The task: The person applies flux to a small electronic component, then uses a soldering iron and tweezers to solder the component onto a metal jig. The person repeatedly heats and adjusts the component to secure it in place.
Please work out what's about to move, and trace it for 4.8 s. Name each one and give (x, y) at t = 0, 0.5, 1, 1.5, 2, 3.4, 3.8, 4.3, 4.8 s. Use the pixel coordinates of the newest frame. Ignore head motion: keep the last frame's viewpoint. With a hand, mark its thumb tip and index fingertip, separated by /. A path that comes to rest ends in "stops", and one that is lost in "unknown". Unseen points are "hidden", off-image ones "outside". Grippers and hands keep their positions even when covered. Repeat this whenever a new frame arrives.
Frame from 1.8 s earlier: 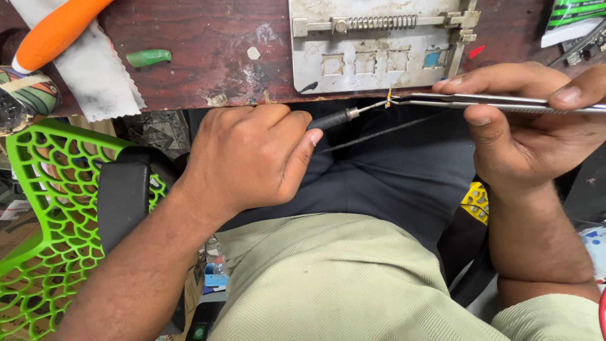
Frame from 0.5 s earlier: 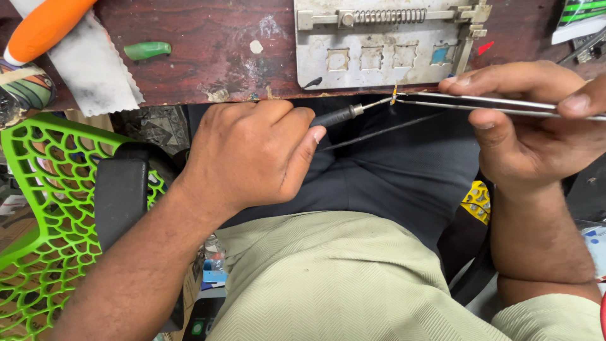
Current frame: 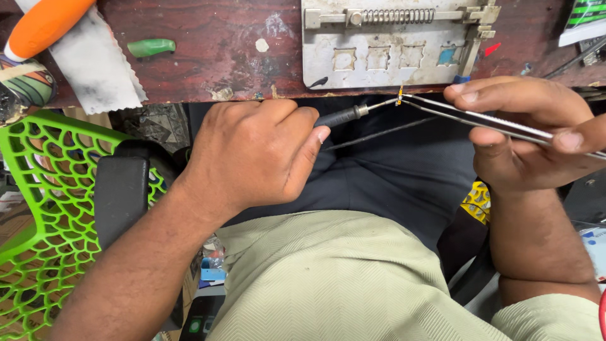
curved metal tweezers: (516, 131) (504, 161) (512, 144) (510, 151) stops
right hand: (477, 127)/(547, 108) (448, 150)/(464, 115) (461, 139)/(471, 107) (451, 140)/(462, 113) (453, 139)/(469, 118) (455, 147)/(465, 113) (449, 143)/(463, 121) (450, 148)/(465, 118) (454, 146)/(467, 117)

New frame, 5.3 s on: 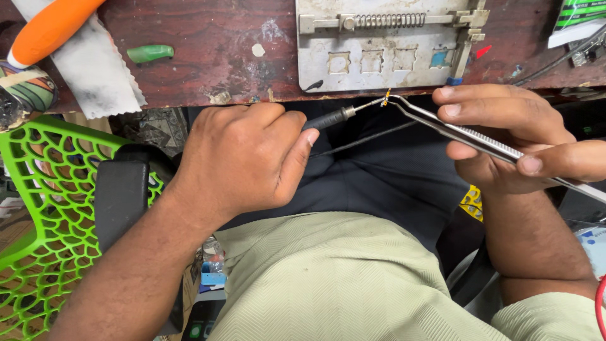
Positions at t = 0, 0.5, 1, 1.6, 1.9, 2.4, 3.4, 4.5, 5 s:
right hand: (443, 146)/(457, 120) (440, 145)/(470, 127) (442, 142)/(499, 129) (441, 145)/(529, 139) (443, 147)/(531, 143) (443, 143)/(529, 138) (438, 138)/(461, 115) (448, 146)/(467, 118) (442, 139)/(509, 128)

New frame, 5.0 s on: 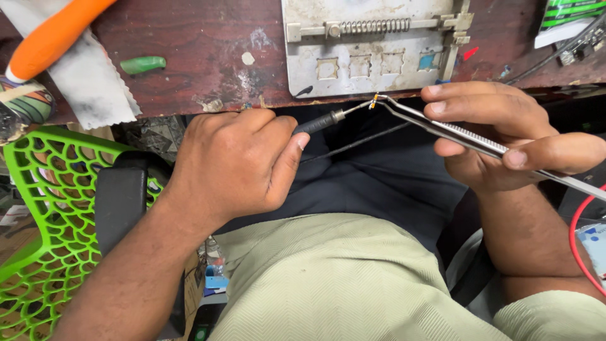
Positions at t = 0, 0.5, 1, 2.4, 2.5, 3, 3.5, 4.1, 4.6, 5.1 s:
black-handled soldering iron: (315, 124) (315, 124) (316, 124) (318, 125) (318, 124) (317, 126) (310, 132) (308, 126) (302, 124) (299, 134)
curved metal tweezers: (490, 147) (490, 147) (490, 147) (491, 123) (492, 123) (504, 111) (468, 137) (451, 131) (451, 129) (479, 143)
left hand: (300, 137)/(286, 138) (301, 137)/(286, 138) (302, 137)/(286, 140) (302, 137)/(287, 139) (303, 137)/(287, 138) (303, 140)/(287, 141) (297, 148)/(287, 140) (294, 144)/(290, 130) (293, 140)/(289, 125) (305, 157)/(315, 143)
right hand: (434, 140)/(498, 128) (435, 143)/(518, 135) (429, 141)/(460, 120) (451, 119)/(487, 85) (452, 119)/(484, 88) (471, 119)/(493, 81) (428, 129)/(506, 140) (413, 114)/(481, 135) (414, 112)/(478, 130) (426, 116)/(470, 126)

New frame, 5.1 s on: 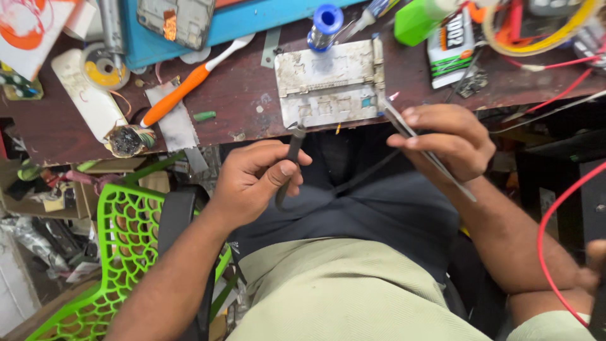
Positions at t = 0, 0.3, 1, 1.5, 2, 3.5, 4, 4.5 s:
black-handled soldering iron: (293, 153) (311, 149) (312, 130) (349, 114) (351, 116) hidden hidden hidden
curved metal tweezers: (426, 152) (403, 154) (350, 133) (369, 157) (371, 148) (345, 130) (332, 117) (334, 125)
left hand: (296, 167)/(306, 162) (315, 166)/(326, 161) (307, 141)/(330, 132) (340, 128)/(373, 125) (344, 127)/(377, 123) (337, 117)/(355, 110) (326, 110)/(343, 102) (332, 118)/(349, 111)
right hand: (385, 137)/(414, 138) (368, 145)/(386, 144) (346, 140)/(335, 131) (366, 164)/(354, 148) (372, 219)/(390, 199) unknown

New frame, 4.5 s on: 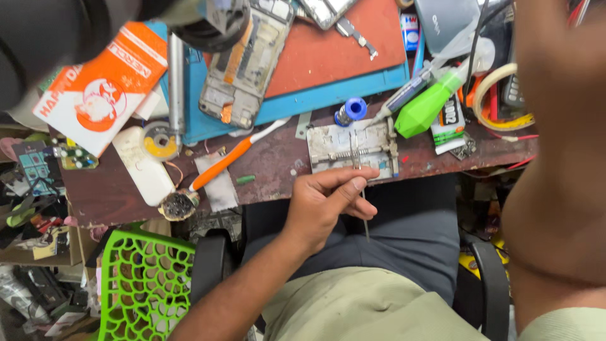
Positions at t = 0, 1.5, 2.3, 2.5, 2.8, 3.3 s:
curved metal tweezers: (361, 187) (309, 183) (285, 138) (297, 138) (304, 138) (290, 134)
left hand: (360, 182)/(372, 174) (320, 166)/(324, 160) (303, 148)/(315, 128) (312, 148)/(322, 133) (312, 146)/(322, 134) (299, 143)/(311, 128)
right hand: (483, 58)/(483, 35) (409, 159)/(433, 145) (394, 168)/(418, 174) (391, 169)/(417, 170) (390, 154)/(418, 162) (443, 145)/(474, 160)

